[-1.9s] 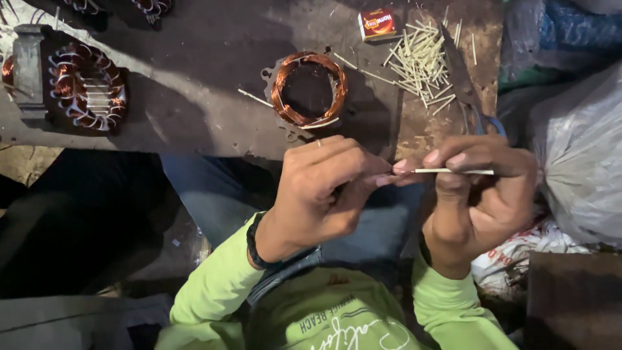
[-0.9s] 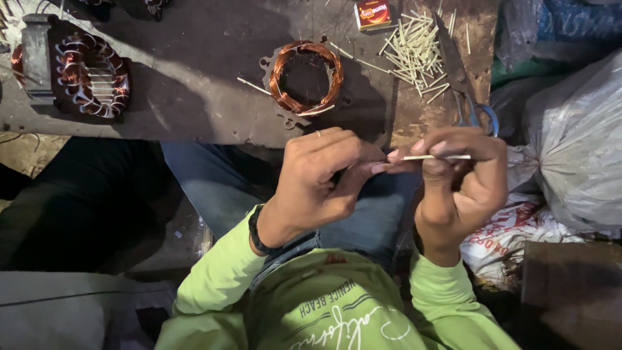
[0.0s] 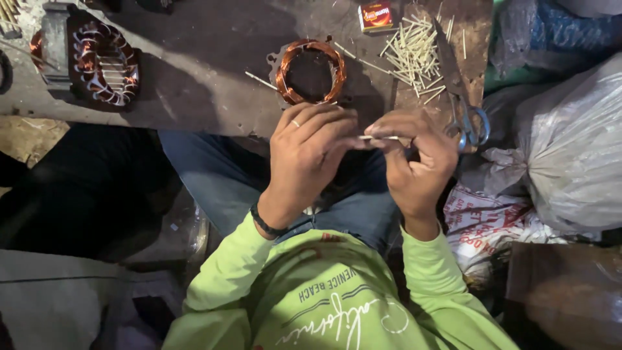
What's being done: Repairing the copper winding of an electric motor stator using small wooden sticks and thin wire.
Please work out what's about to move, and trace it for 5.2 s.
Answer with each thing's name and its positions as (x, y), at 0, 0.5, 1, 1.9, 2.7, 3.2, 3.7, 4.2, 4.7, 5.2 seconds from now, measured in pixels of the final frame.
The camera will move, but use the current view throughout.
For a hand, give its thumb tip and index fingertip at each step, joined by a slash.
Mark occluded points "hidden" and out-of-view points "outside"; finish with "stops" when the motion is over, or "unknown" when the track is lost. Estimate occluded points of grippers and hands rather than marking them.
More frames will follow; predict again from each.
copper-wound motor stator: (310, 73) (310, 73) (310, 73) (310, 73) (310, 73) (310, 73) (310, 73) (306, 64) (303, 64) (298, 61)
thin white sleeve stick: (379, 137) (332, 144) (322, 138) (316, 128) (316, 128) (316, 128) (325, 123) (335, 117) (333, 116) hidden
left hand: (356, 139)/(354, 123) (358, 190)/(364, 182) (339, 185)/(347, 181) (291, 120)/(305, 132) (294, 120)/(310, 125) (291, 119)/(308, 129) (341, 145)/(357, 115) (330, 123)/(375, 100) (329, 125)/(344, 108) (338, 130)/(354, 111)
right hand: (377, 130)/(380, 129) (336, 152)/(334, 134) (319, 142)/(320, 130) (456, 126)/(459, 126) (363, 145)/(389, 117) (327, 172)/(350, 137) (379, 125)/(371, 127) (385, 123)/(381, 123) (352, 135)/(374, 114) (351, 138)/(351, 134)

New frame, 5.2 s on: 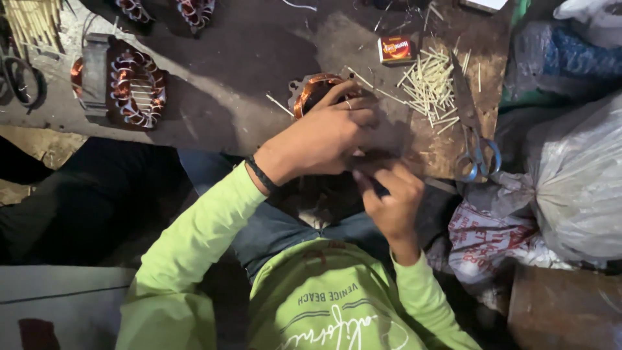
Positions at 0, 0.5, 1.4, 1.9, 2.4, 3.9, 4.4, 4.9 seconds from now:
left hand: (358, 166)/(374, 149) (355, 166)/(365, 152) (358, 168)/(368, 153) (353, 169)/(367, 156) (354, 165)/(368, 153) (351, 160)/(356, 151) (351, 158)/(355, 151) (353, 162)/(354, 157)
right hand: (369, 171)/(369, 168) (369, 170)/(368, 166) (387, 163)/(386, 155) (375, 165)/(382, 172) (377, 170)/(381, 171) (381, 159)/(386, 150) (376, 160)/(383, 156) (374, 160)/(381, 155)

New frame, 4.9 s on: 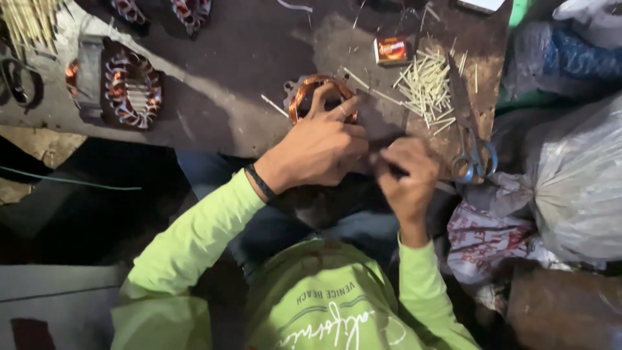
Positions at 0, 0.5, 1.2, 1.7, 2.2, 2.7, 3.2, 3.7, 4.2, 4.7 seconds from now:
thin white sleeve stick: hidden hidden (333, 147) (333, 147) (333, 147) (301, 129) (308, 128) (332, 138) (319, 133) (324, 132)
left hand: (347, 163)/(348, 158) (347, 166)/(349, 157) (290, 179)/(284, 160) (311, 188)/(287, 156) (321, 193)/(289, 156) (298, 144)/(309, 134) (301, 149)/(308, 130) (318, 151)/(320, 129) (296, 147)/(302, 130) (312, 144)/(319, 132)
right hand: (368, 161)/(375, 156) (449, 158)/(448, 160) (363, 151)/(355, 163) (359, 152)/(356, 156) (362, 148)/(364, 131) (353, 152)/(349, 140) (343, 142)/(338, 127) (356, 146)/(350, 127) (336, 130)/(336, 125) (335, 132)/(370, 71)

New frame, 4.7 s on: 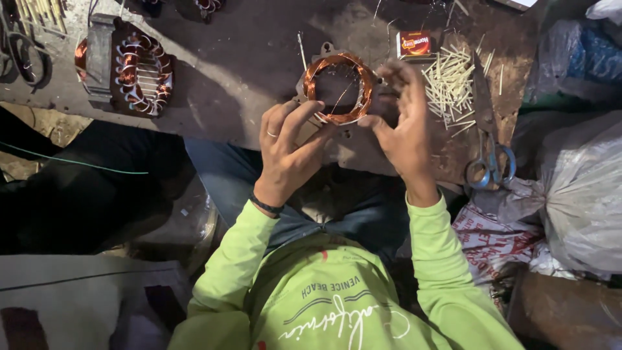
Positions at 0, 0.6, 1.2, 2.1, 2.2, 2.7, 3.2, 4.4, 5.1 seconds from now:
thin white sleeve stick: (340, 123) (306, 71) stops
thin white sleeve stick: hidden hidden hidden hidden hidden hidden hidden (413, 172) (395, 162)
red matchbox: (414, 45) (414, 45) (414, 45) (406, 33) (411, 37) (418, 38) stops
left hand: (327, 135)/(335, 123) (312, 152)/(262, 84) (318, 58)/(322, 76) (346, 136)/(279, 96) (340, 133)/(300, 106) (330, 145)/(325, 139) (362, 158)/(361, 151) (392, 171)/(388, 138) (365, 159)/(360, 144)
right hand: (351, 123)/(392, 62) (337, 172)/(380, 109) (379, 80)/(384, 61) (398, 42)/(401, 45) (410, 51)/(408, 54) (401, 57)/(403, 48) (439, 97)/(444, 98) (414, 159)/(419, 167) (390, 152)/(396, 152)

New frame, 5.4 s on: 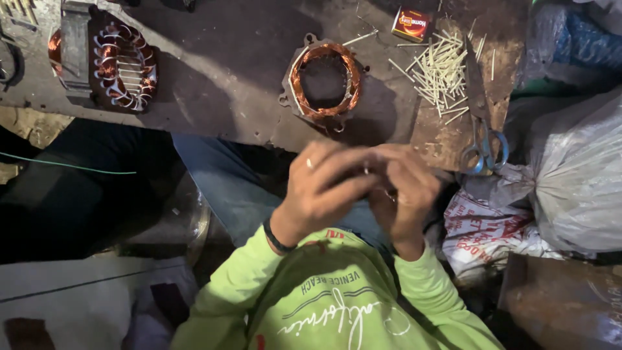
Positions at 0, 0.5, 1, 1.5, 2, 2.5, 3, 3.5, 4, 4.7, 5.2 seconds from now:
thin white sleeve stick: (379, 183) (328, 140) (328, 140) (328, 140) (328, 140) (355, 126) (356, 122) hidden hidden hidden hidden
left hand: (367, 189)/(372, 165) (301, 211)/(294, 204) (354, 198)/(356, 182) (344, 181)/(351, 168) (326, 192)/(340, 159) (344, 136)/(371, 110) (355, 132)/(381, 113) (359, 130)/(376, 114) (358, 135)/(371, 118) (361, 139)/(371, 120) (364, 132)/(372, 119)
right hand: (371, 167)/(372, 158) (350, 117)/(367, 103) (368, 89)/(373, 90) (511, 159)/(512, 160) (402, 116)/(397, 110) (406, 125)/(401, 123) (380, 131)/(385, 123) (379, 124)/(386, 121) (379, 135)/(377, 131) (383, 151)/(377, 143) (390, 125)/(395, 119)

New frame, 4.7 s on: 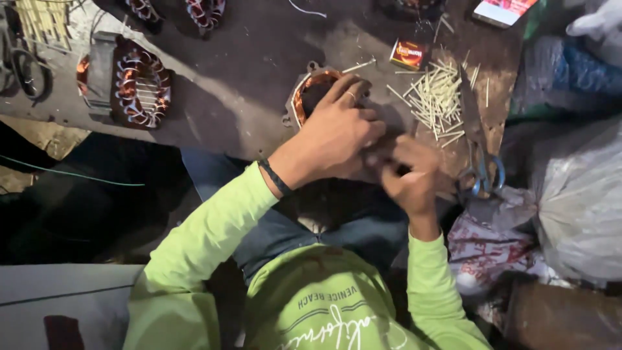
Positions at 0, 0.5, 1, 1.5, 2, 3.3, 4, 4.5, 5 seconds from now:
copper-wound motor stator: (322, 97) (320, 93) (321, 93) (319, 95) (319, 90) (320, 91) (320, 88) (323, 97) (326, 85)
thin white sleeve stick: hidden hidden hidden hidden hidden hidden hidden (342, 134) (308, 122)
left hand: (361, 148)/(371, 130) (364, 142)/(372, 129) (363, 147)/(371, 131) (361, 146)/(371, 128) (355, 140)/(369, 130) (359, 143)/(362, 126) (360, 145)/(360, 130) (321, 191)/(292, 154) (292, 146)/(310, 126)
right hand: (383, 160)/(377, 152) (390, 135)/(394, 130) (376, 151)/(377, 151) (389, 153)/(387, 148) (448, 144)/(442, 146) (384, 140)/(392, 137) (412, 145)/(415, 139) (396, 105)/(393, 86) (372, 143)/(371, 124)

